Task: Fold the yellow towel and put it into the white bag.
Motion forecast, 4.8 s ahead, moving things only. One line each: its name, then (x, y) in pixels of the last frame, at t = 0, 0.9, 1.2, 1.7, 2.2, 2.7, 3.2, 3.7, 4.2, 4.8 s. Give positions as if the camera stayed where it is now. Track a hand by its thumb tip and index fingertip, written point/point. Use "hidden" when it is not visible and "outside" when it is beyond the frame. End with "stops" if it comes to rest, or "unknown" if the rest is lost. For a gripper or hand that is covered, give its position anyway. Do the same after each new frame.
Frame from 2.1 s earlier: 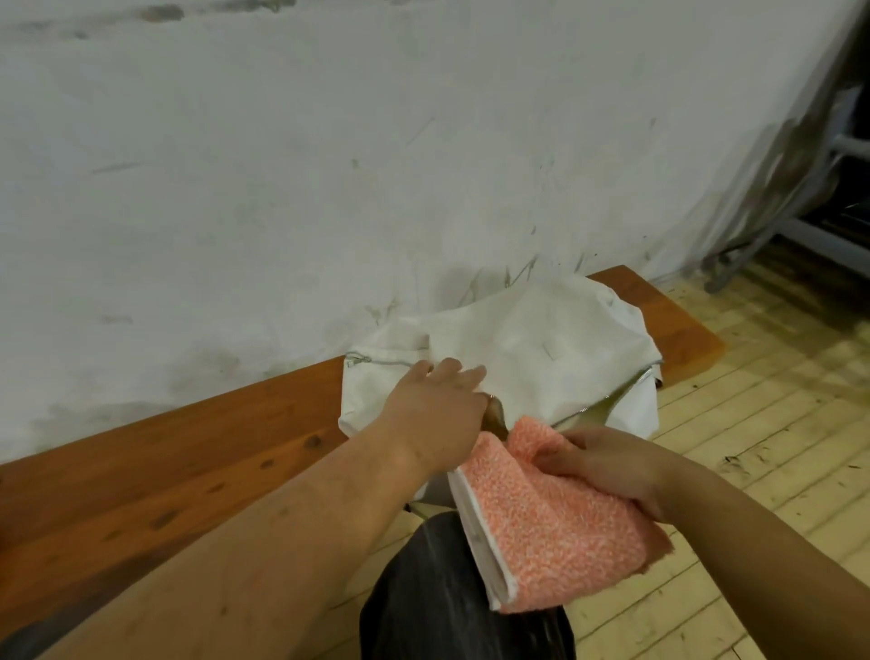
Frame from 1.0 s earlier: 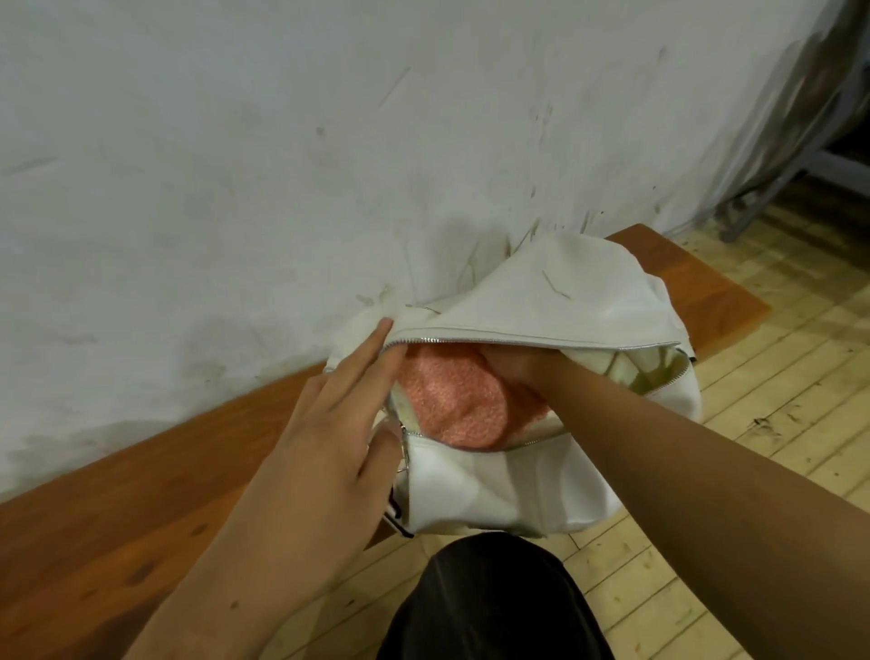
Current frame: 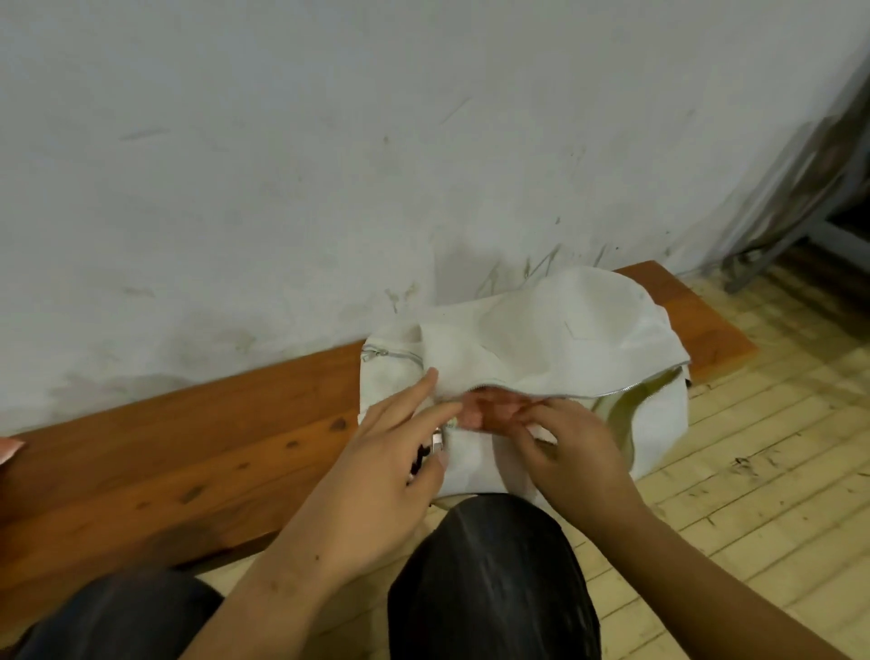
yellow towel: hidden outside outside outside outside (198, 503) (152, 462) (200, 466) (183, 484) (208, 521)
white zippered bag: (530, 381) (183, 507) stops
left hand: (455, 449)/(478, 394) outside/(11, 596) outside outside (174, 532)/(182, 522) (137, 566)/(110, 504) (80, 457)/(93, 461) (178, 515)/(192, 498) (41, 459)/(64, 450) (103, 500)/(114, 515)
right hand: (511, 425)/(501, 419) (195, 549)/(183, 577) (157, 574)/(162, 596) (96, 619)/(170, 598) (118, 610)/(184, 500) (278, 470)/(290, 439) (182, 323)/(225, 278) (189, 546)/(233, 492) (294, 394)/(285, 397) (267, 428)/(272, 436)

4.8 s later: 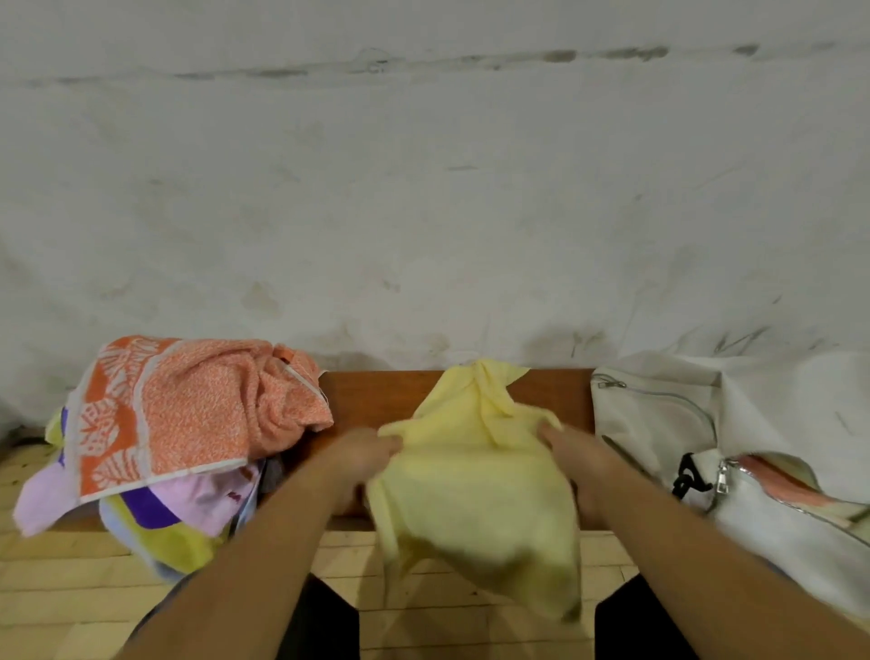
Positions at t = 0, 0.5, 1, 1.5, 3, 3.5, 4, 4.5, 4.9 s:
yellow towel: (476, 483) (459, 389) (464, 510) (473, 504) (469, 478) (406, 446) (448, 458) (451, 462) (455, 493)
left hand: (403, 438)/(400, 453) (353, 367)/(351, 364) (376, 556)/(376, 558) (370, 501)/(379, 520) (386, 530)/(379, 554) (393, 477)/(373, 433) (391, 484)/(356, 442) (386, 497)/(359, 446) (389, 521)/(371, 468)
right hand: (532, 419)/(523, 429) (570, 332)/(552, 347) (546, 517)/(548, 531) (604, 514)/(604, 523) (490, 413)/(513, 377) (416, 460)/(425, 413) (530, 404)/(547, 378) (577, 491)/(570, 477) (542, 532)/(544, 547)

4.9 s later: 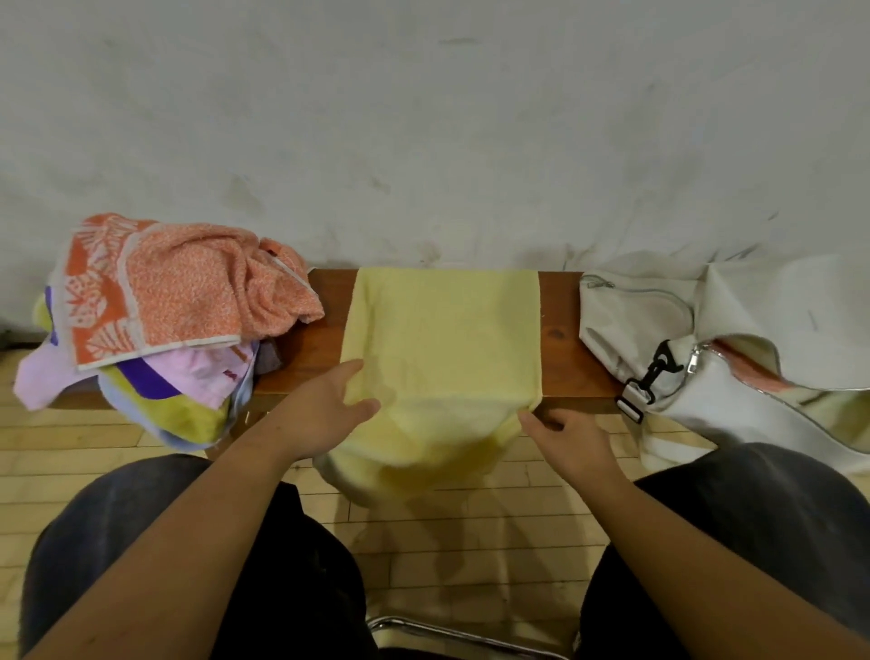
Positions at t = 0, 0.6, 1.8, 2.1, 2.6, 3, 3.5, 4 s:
yellow towel: (442, 374) (450, 377) (447, 368) (442, 354) (453, 351) (451, 370) stops
left hand: (380, 396)/(362, 353) (356, 409)/(338, 371) (307, 399)/(321, 395) (307, 426)/(327, 377) (347, 347)/(351, 370) (363, 379)/(343, 391) (380, 384)/(356, 394) (401, 383)/(381, 366)
right hand: (522, 409)/(522, 423) (563, 405)/(551, 411) (568, 402)/(558, 387) (552, 396)/(551, 376) (562, 367)/(555, 394) (538, 381)/(523, 384) (522, 377)/(520, 395) (518, 387)/(508, 367)

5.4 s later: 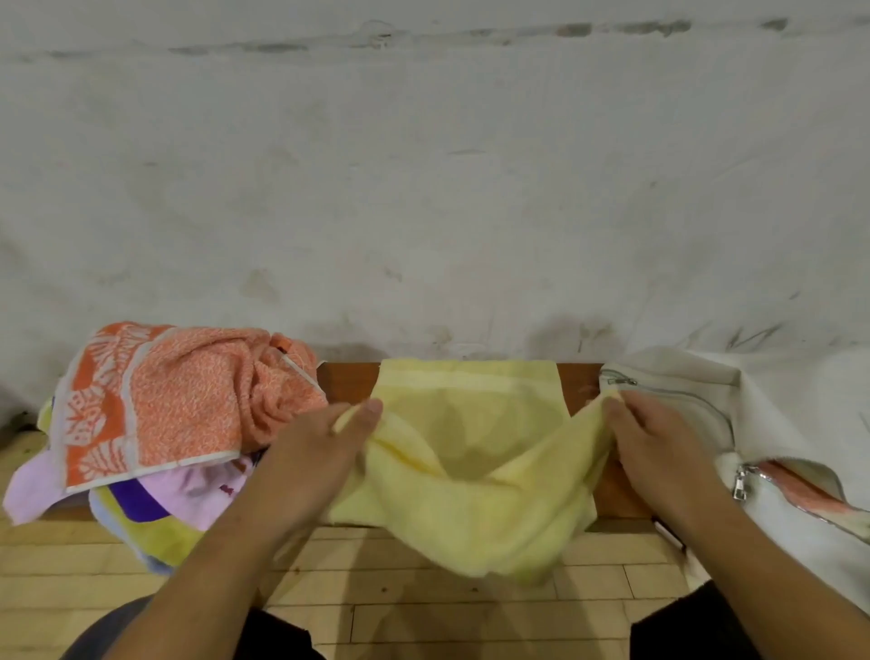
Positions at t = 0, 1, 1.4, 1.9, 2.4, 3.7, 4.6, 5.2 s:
yellow towel: (473, 469) (480, 464) (474, 466) (475, 466) (470, 469) (460, 473) stops
left hand: (379, 393)/(383, 433) (408, 423)/(384, 450) (402, 455)/(390, 446) (405, 441)/(388, 462) (369, 405)/(356, 383) (364, 412)/(363, 404) stops
right hand: (609, 398)/(604, 430) (578, 407)/(574, 430) (561, 410)/(559, 429) (561, 405)/(557, 423) (565, 401)/(558, 417) (527, 401)/(523, 399) (542, 441)/(543, 439) (538, 410)/(540, 406)

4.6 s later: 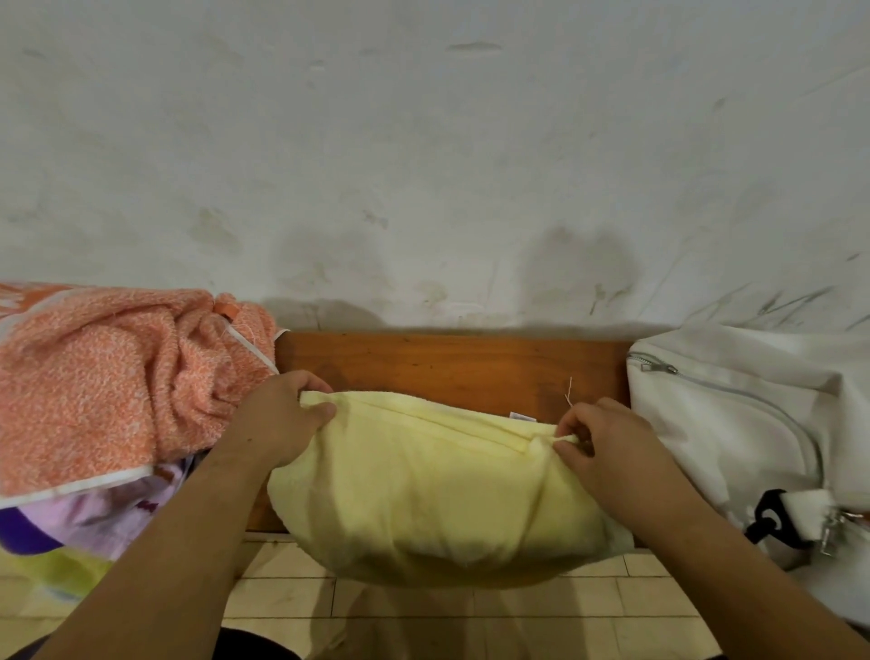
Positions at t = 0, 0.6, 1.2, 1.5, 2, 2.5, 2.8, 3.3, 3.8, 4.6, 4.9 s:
yellow towel: (442, 490) (444, 485) (443, 488) (444, 487) (443, 488) (441, 488) (441, 488) (440, 485) (438, 480) outside outside
left hand: (331, 399)/(329, 392) (332, 396)/(331, 391) (333, 396)/(331, 390) (333, 398)/(332, 391) (333, 399)/(333, 393) (327, 401)/(317, 396) (320, 403)/(307, 406) (304, 404)/(296, 416) (284, 381)/(285, 375) outside (64, 493)/(75, 514)
right hand: (553, 443)/(556, 443) (552, 408)/(555, 404) (549, 426)/(556, 424) (554, 429)/(551, 427) (553, 416)/(562, 405) (551, 425)/(550, 424) (565, 406)/(576, 413) (560, 398)/(569, 393) (596, 372)/(585, 363) outside/(841, 450) outside/(839, 471)

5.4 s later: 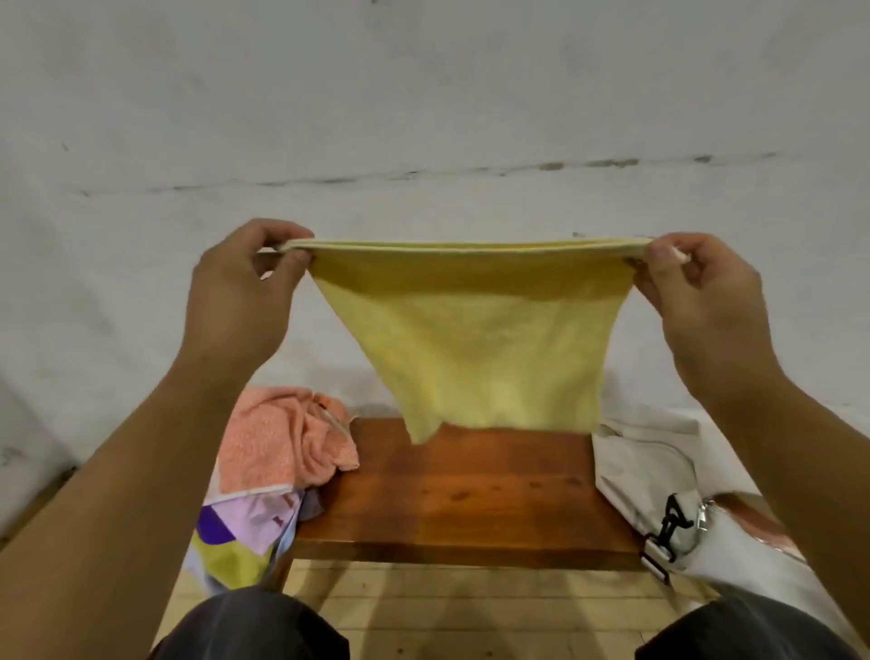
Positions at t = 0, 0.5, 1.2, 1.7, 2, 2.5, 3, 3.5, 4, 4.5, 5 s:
yellow towel: (483, 333) (476, 490) (479, 481) (476, 483) (471, 482) (469, 477) (468, 478) (474, 479) (472, 483) (474, 483) (478, 533)
left hand: (301, 253)/(309, 240) (350, 550)/(359, 546) (387, 462)/(391, 456) (409, 415)/(424, 410) (412, 434)/(429, 424) (379, 399)/(380, 398) (370, 404)/(375, 395) (390, 495)/(383, 488) (369, 499)/(375, 493) (363, 491)/(362, 496) (367, 490)/(364, 503)
right hand: (659, 245)/(646, 249) (599, 533)/(598, 542) (577, 477)/(577, 483) (562, 494)/(565, 501) (542, 486)/(543, 488) (542, 494)/(544, 498) (545, 494)/(549, 498) (557, 504)/(554, 498) (565, 514)/(566, 506) (591, 494)/(589, 510) (579, 495)/(579, 509)

